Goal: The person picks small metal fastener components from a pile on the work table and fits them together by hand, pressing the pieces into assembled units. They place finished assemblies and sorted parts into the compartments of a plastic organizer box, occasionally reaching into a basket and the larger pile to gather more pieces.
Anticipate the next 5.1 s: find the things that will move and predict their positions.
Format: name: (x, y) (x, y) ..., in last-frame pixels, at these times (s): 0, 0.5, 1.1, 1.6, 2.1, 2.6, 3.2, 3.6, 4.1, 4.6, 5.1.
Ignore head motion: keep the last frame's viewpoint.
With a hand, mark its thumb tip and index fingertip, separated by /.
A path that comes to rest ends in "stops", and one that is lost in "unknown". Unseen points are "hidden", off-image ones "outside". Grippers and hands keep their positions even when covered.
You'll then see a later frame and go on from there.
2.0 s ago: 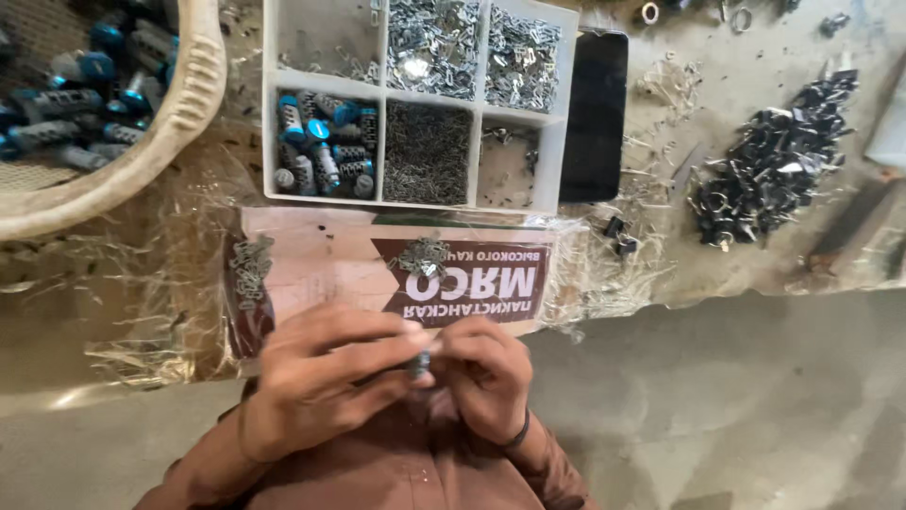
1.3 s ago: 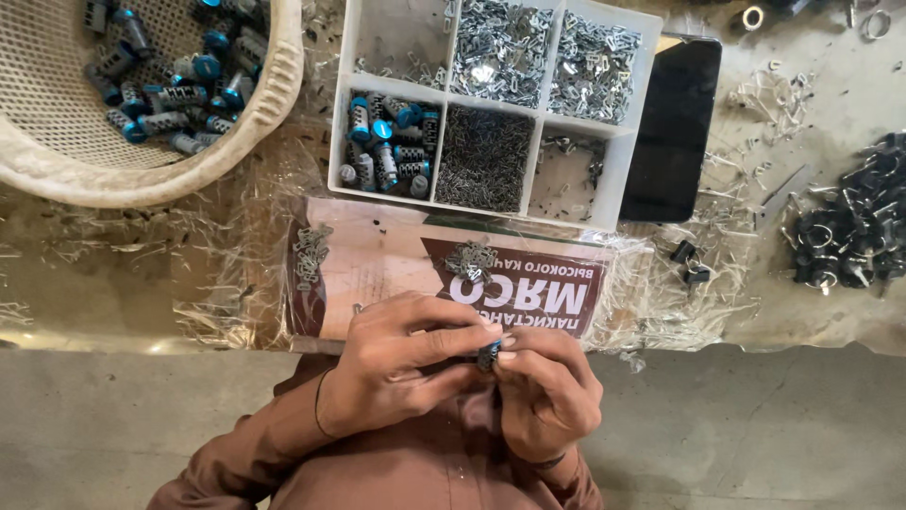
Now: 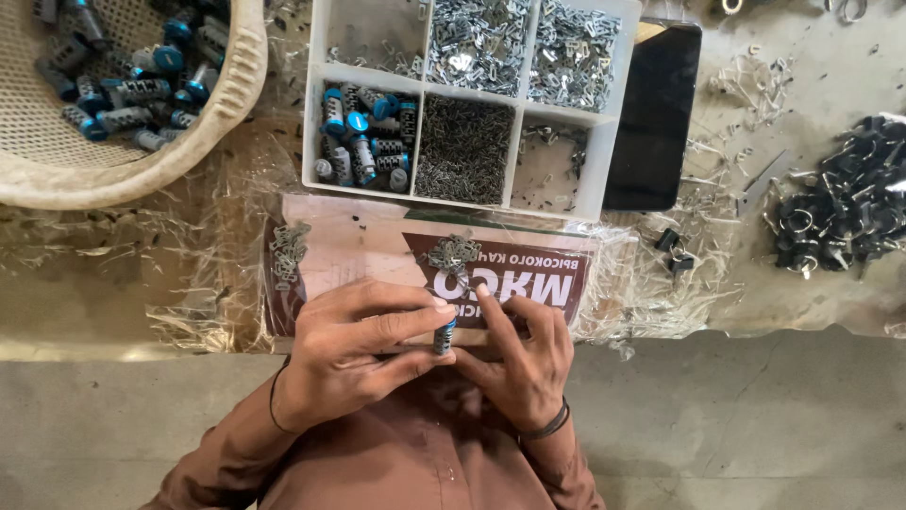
grey lock cylinder with blue cap: (443, 336) (446, 327) (473, 351) (463, 348) (458, 348) (407, 324) (454, 321) (462, 321) (459, 314) (456, 311) (448, 319)
left hand: (439, 355)/(444, 310) (436, 347)/(443, 300) (464, 367)/(473, 324) (444, 367)/(462, 324) (441, 367)/(452, 326) (404, 340)/(400, 301) (438, 329)/(448, 299) (444, 324)/(460, 294) (440, 319)/(453, 290) (425, 323)/(447, 287) (440, 345)/(447, 291)
right hand: (447, 345)/(482, 290) (449, 350)/(477, 296) (480, 373)/(482, 358) (482, 352)/(491, 345) (469, 351)/(480, 329) (438, 349)/(445, 324) (458, 333)/(470, 316) (471, 327)/(481, 314) (465, 318)/(475, 307) (471, 312)/(480, 303) (475, 325)/(481, 318)

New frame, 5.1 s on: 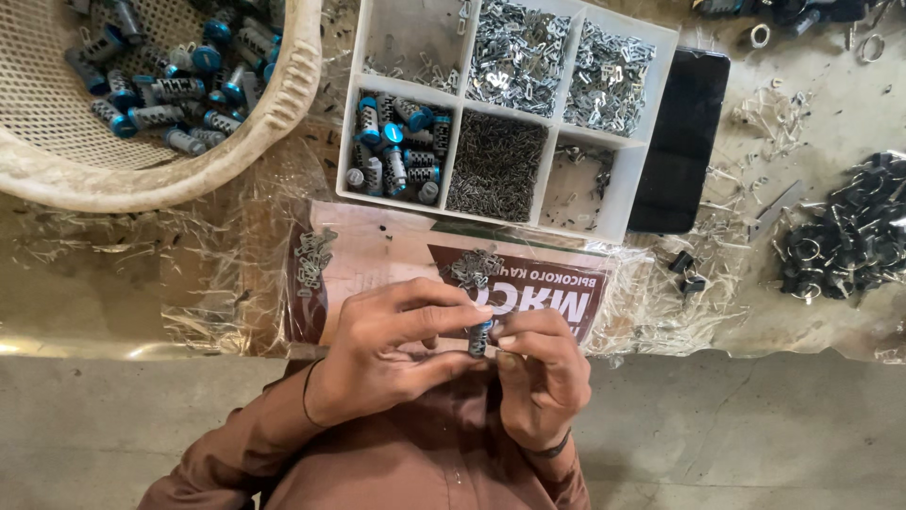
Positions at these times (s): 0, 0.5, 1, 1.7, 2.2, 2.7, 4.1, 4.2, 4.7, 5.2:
grey lock cylinder with blue cap: (478, 337) (482, 341) (480, 337) (484, 340) (485, 338) (491, 343) stops
left hand: (468, 362)/(480, 310) (469, 365)/(484, 315) (475, 354)/(480, 309) (471, 358)/(483, 313) (473, 361)/(488, 315) (470, 362)/(491, 321) (479, 358)/(498, 321) (478, 359)/(497, 320) (476, 359)/(495, 323) (476, 361)/(499, 327)
right hand: (502, 342)/(510, 337) (511, 347)/(515, 341) (511, 359)/(515, 347) (495, 375)/(503, 363) (522, 347)/(536, 351) (501, 353)/(515, 352) (507, 354)/(519, 347) (512, 356)/(526, 351) (511, 357)/(522, 350) (502, 357)/(515, 352)

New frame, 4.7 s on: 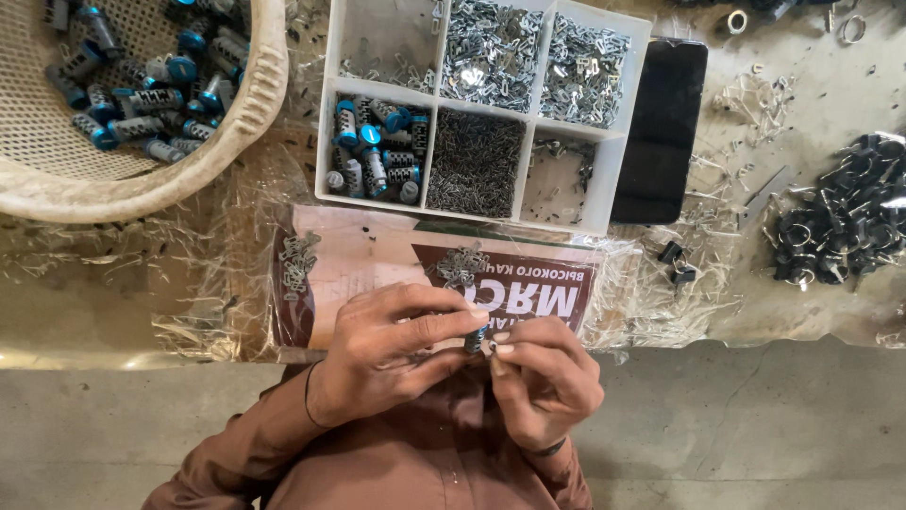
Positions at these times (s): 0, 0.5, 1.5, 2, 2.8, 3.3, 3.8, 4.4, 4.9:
grey lock cylinder with blue cap: (474, 339) (476, 342) (469, 344) (474, 328) (472, 328) (473, 339) (476, 340) (290, 290) (343, 317)
left hand: (460, 356)/(474, 318) (460, 358)/(479, 322) (455, 360)/(469, 319) (459, 336)/(472, 306) (459, 344)/(472, 307) (460, 360)/(473, 315) (460, 360)/(478, 316) (308, 307)/(272, 262) (356, 338)/(331, 291)
right hand: (496, 353)/(505, 345) (486, 353)/(497, 347) (502, 348)/(499, 331) (476, 342)/(488, 325) (511, 343)/(512, 335) (489, 331)/(499, 329) (494, 344)/(496, 327) (413, 347)/(416, 331) (367, 358)/(357, 350)

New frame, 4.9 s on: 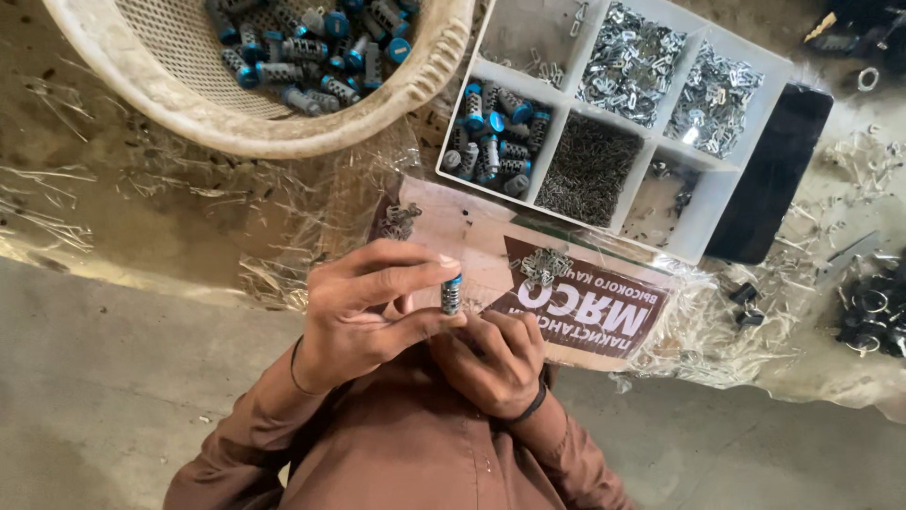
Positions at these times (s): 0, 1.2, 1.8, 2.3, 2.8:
grey lock cylinder with blue cap: (450, 293) (565, 356) (583, 351) stops
left hand: (454, 316)/(448, 266) (548, 373)/(576, 329) (560, 365)/(596, 328) (569, 372)/(611, 340) (573, 366)/(614, 340)
right hand: (440, 337)/(439, 328) (565, 379)/(580, 370) (577, 358)/(594, 356) (575, 372)/(593, 341) (589, 365)/(599, 340)

